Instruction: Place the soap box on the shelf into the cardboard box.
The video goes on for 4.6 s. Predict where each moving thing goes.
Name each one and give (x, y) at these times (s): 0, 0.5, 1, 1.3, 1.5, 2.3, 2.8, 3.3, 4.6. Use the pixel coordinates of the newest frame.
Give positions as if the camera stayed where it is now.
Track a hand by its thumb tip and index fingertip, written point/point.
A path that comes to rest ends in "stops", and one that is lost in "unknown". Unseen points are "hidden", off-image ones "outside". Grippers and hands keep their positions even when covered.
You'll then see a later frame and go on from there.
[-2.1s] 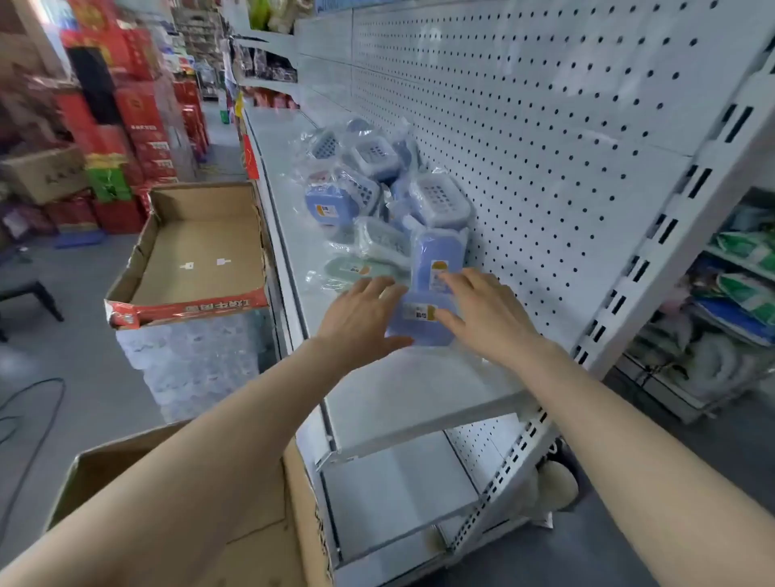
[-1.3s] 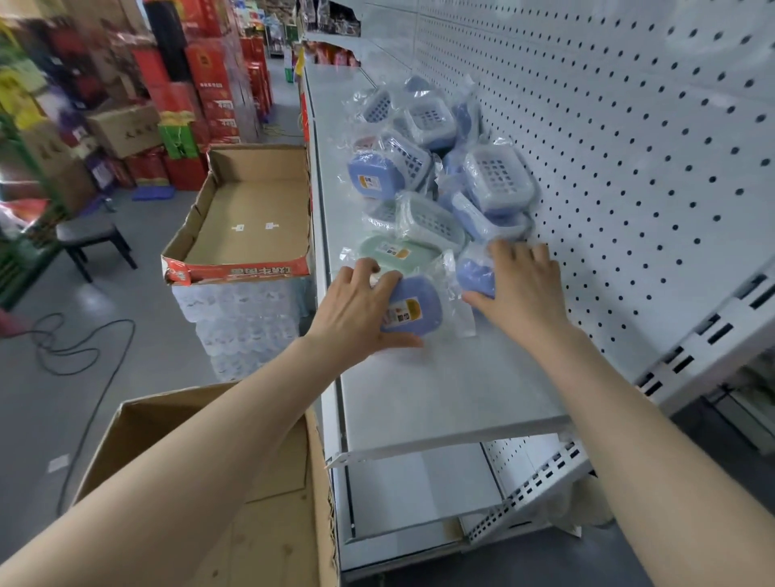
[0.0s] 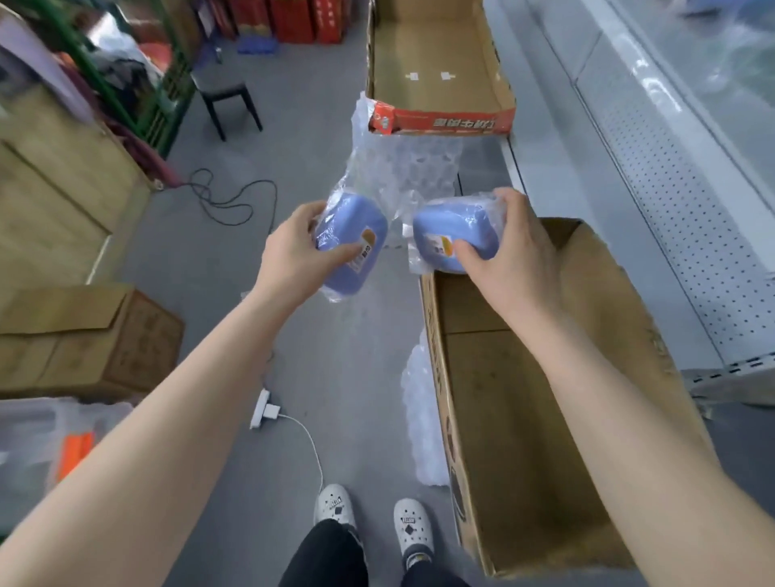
blue soap box in plastic wrap: (351, 242) (315, 137) (323, 1) outside outside outside (422, 11) (416, 13) (416, 13)
blue soap box in plastic wrap: (457, 234) (406, 141) (394, 18) outside outside outside (441, 46) (447, 55) (447, 55)
left hand: (362, 242)/(336, 207) (318, 142)/(306, 111) (326, 9)/outside outside outside outside (424, 11)/(427, 18) outside outside
right hand: (459, 240)/(495, 195) (403, 145)/(438, 118) (393, 20)/(417, 2) outside outside outside (432, 27)/(444, 31) (436, 5)/(452, 1) (563, 9)/outside

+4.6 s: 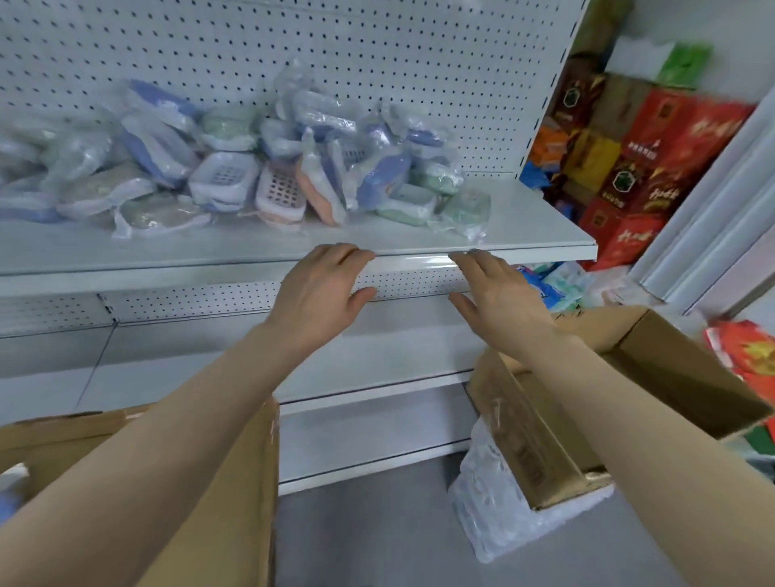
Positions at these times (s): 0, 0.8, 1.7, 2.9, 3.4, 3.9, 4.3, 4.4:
blue soap box with white grid base: (378, 178) (394, 157) (417, 156) outside outside outside outside outside
green soap box in plastic wrap: (437, 178) (437, 178) (449, 145) outside outside outside outside outside
left hand: (365, 293)/(364, 257) (388, 187)/(371, 145) (417, 180)/(389, 133) outside outside outside outside outside
right hand: (456, 296)/(461, 257) (454, 201)/(471, 182) (457, 163)/(460, 134) outside outside outside outside outside

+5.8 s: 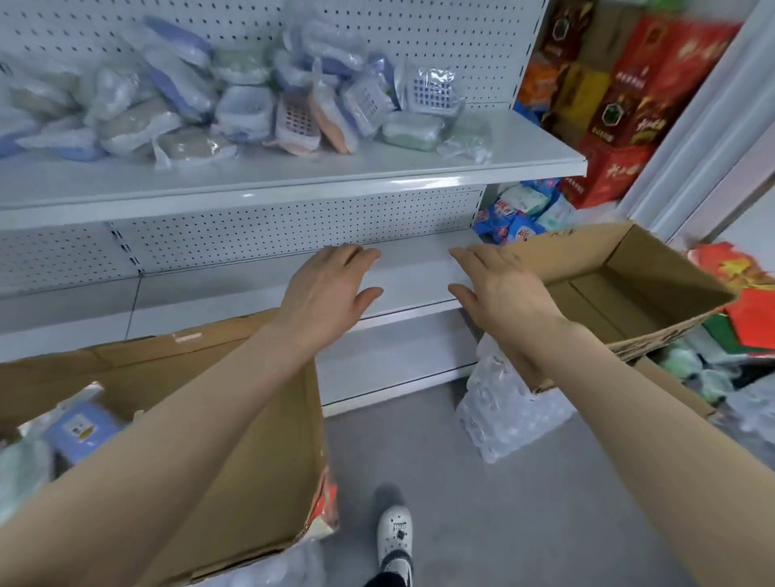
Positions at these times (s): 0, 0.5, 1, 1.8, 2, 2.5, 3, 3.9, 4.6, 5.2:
pink soap box with white grid base: (333, 119) (333, 119) (333, 119) (311, 73) (273, 79) (106, 383) (197, 484) stops
blue soap box with white grid base: (331, 48) (331, 48) (331, 48) (316, 21) (286, 35) (153, 266) (176, 394) (198, 397) stops
left hand: (373, 291)/(369, 254) (395, 162)/(385, 129) (343, 102)/(325, 64) (291, 66)/(269, 31) (250, 82)/(213, 39) (79, 404)/(11, 389) (158, 493)/(122, 486) (170, 399)/(144, 379) (360, 188)/(350, 151) (382, 137)/(354, 104)
right hand: (457, 286)/(461, 253) (465, 159)/(465, 135) (383, 81)/(377, 51) (326, 44)/(324, 9) (301, 55)/(294, 21) (176, 282)/(166, 252) (195, 400)/(177, 381) (229, 325)/(210, 305) (443, 156)/(444, 126) (448, 96)/(450, 59)

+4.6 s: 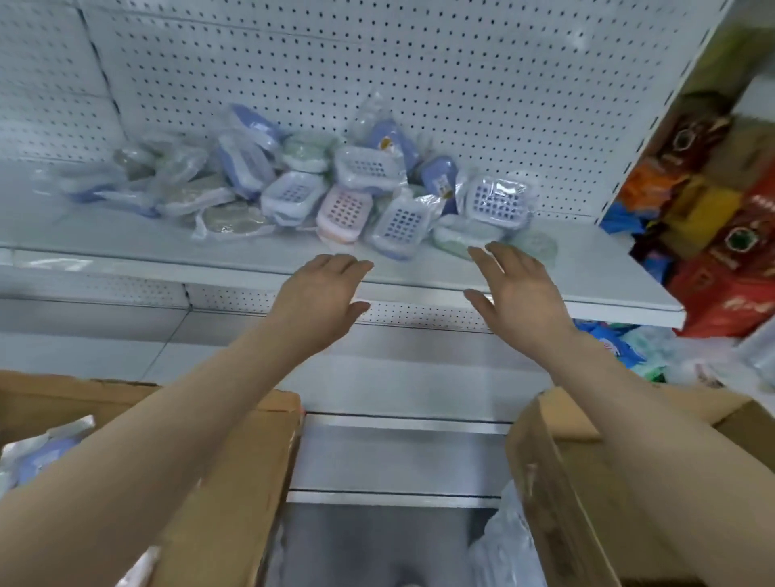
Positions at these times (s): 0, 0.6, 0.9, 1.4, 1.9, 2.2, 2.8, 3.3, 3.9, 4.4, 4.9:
blue soap box with white grid base: (402, 225) (402, 225) (410, 220) (379, 209) outside outside outside outside outside outside outside
blue soap box with white grid base: (499, 202) (499, 202) (486, 203) (439, 169) (122, 360) outside outside outside outside outside outside
left hand: (361, 309)/(361, 266) (425, 241)/(403, 203) (421, 245)/(394, 204) (388, 244)/(360, 191) outside outside outside outside outside outside outside
right hand: (472, 290)/(483, 254) (511, 210)/(521, 172) (496, 216)/(515, 190) (455, 174)/(464, 153) (134, 371)/(148, 336) outside outside outside outside outside outside

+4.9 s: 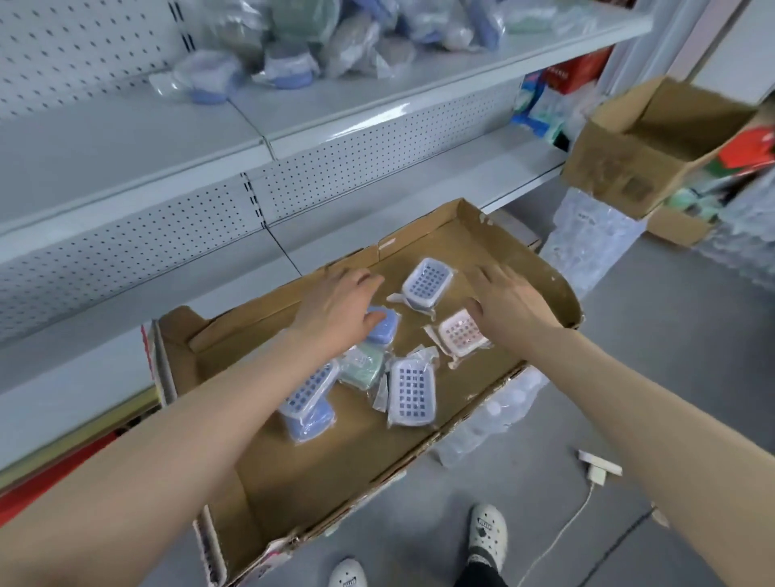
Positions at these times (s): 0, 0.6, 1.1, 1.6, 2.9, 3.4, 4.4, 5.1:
green soap box with white grid base: (524, 14) (524, 14) (524, 14) (524, 14) (565, 9) (609, 97) (495, 414) (269, 405)
green soap box in plastic wrap: (569, 6) (569, 6) (569, 6) (569, 6) (573, 4) (589, 60) (441, 319) (307, 326)
left hand: (386, 309)/(382, 272) (628, 145)/(620, 110) (644, 72)/(638, 45) (607, 31)/outside (567, 33)/outside (621, 116)/(589, 97) (524, 409)/(468, 445) (300, 407)/(238, 419)
right hand: (467, 294)/(465, 268) (698, 130)/(693, 95) (707, 53)/(703, 27) (649, 11)/outside (584, 13)/outside (620, 70)/(608, 36) (493, 333)/(455, 291) (319, 340)/(309, 306)

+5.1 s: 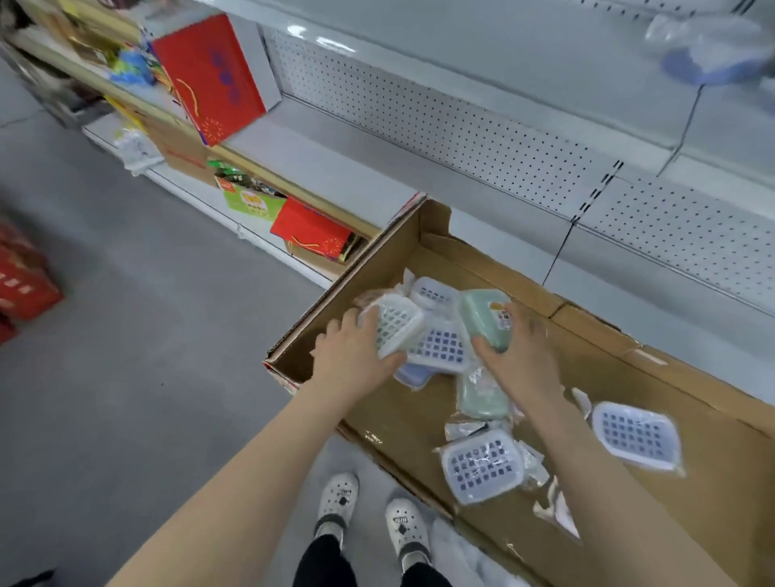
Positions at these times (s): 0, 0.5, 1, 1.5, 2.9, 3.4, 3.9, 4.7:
green soap box with white grid base: (392, 323) (401, 298) stops
green soap box in plastic wrap: (487, 318) (482, 314) (523, 315) stops
left hand: (404, 351)/(374, 304) (393, 322)/(388, 287) (450, 324)/(467, 291) outside outside outside outside outside
right hand: (476, 337)/(505, 309) (472, 315)/(493, 302) (524, 363)/(548, 332) outside outside outside outside outside

